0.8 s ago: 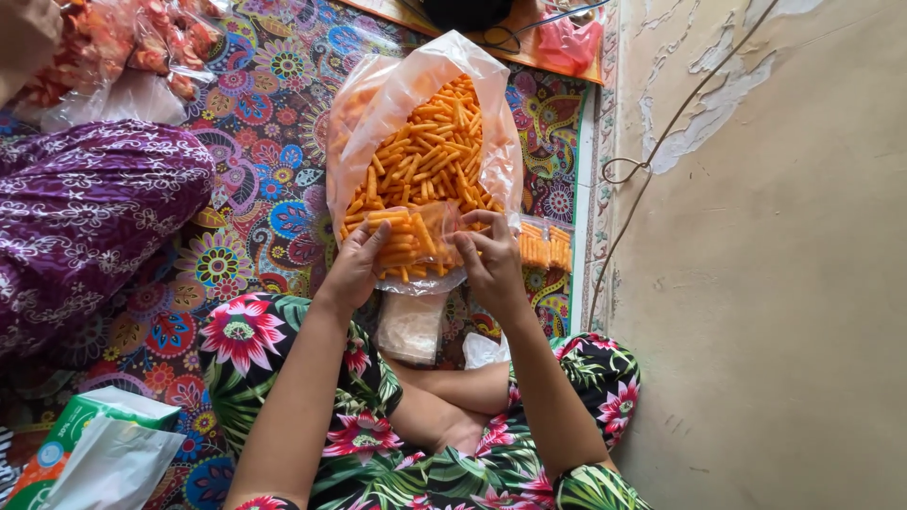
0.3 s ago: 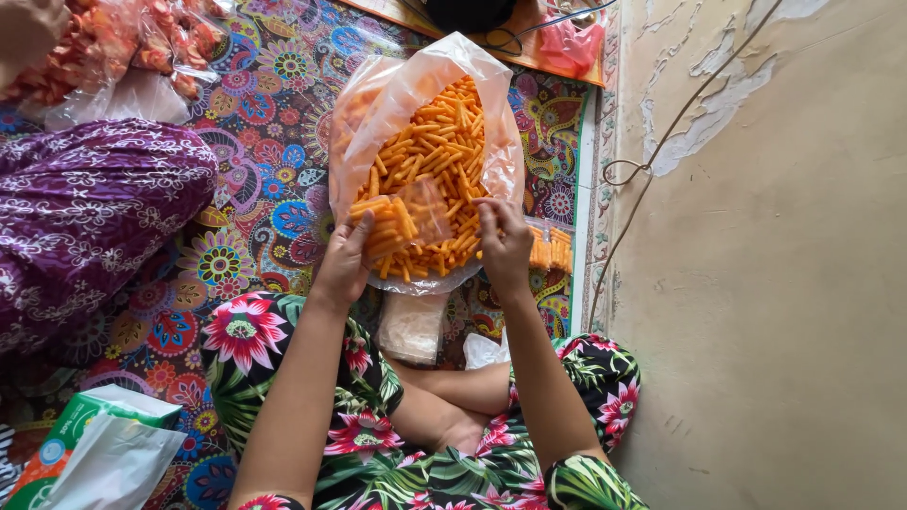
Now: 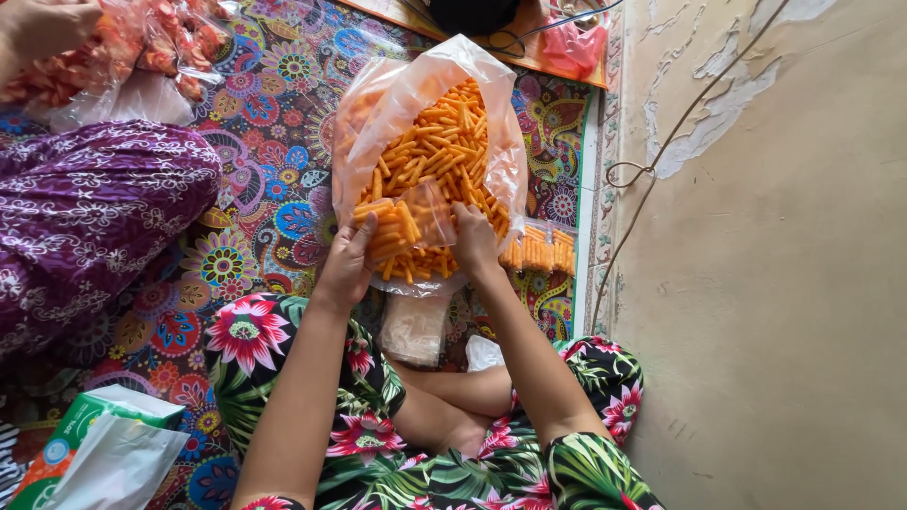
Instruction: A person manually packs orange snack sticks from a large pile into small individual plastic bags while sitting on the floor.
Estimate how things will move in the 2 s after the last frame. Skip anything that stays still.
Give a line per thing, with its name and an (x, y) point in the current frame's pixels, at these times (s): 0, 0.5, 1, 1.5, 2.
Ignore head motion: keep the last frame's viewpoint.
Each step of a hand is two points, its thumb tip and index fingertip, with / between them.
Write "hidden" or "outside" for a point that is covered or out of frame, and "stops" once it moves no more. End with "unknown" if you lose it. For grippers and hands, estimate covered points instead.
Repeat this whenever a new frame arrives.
small clear plastic bag of snack sticks: (404, 224) (406, 227) (412, 236) (409, 236) (422, 261)
single orange snack stick: hidden (482, 199) (448, 220) hidden hidden
left hand: (371, 213)/(381, 209) (377, 215)/(386, 212) (387, 223)/(396, 215) (383, 221)/(395, 214) (432, 266)/(430, 229)
right hand: (449, 226)/(450, 219) (493, 217)/(494, 207) (467, 234)/(465, 224) (443, 241)/(440, 240) (441, 253)/(438, 249)

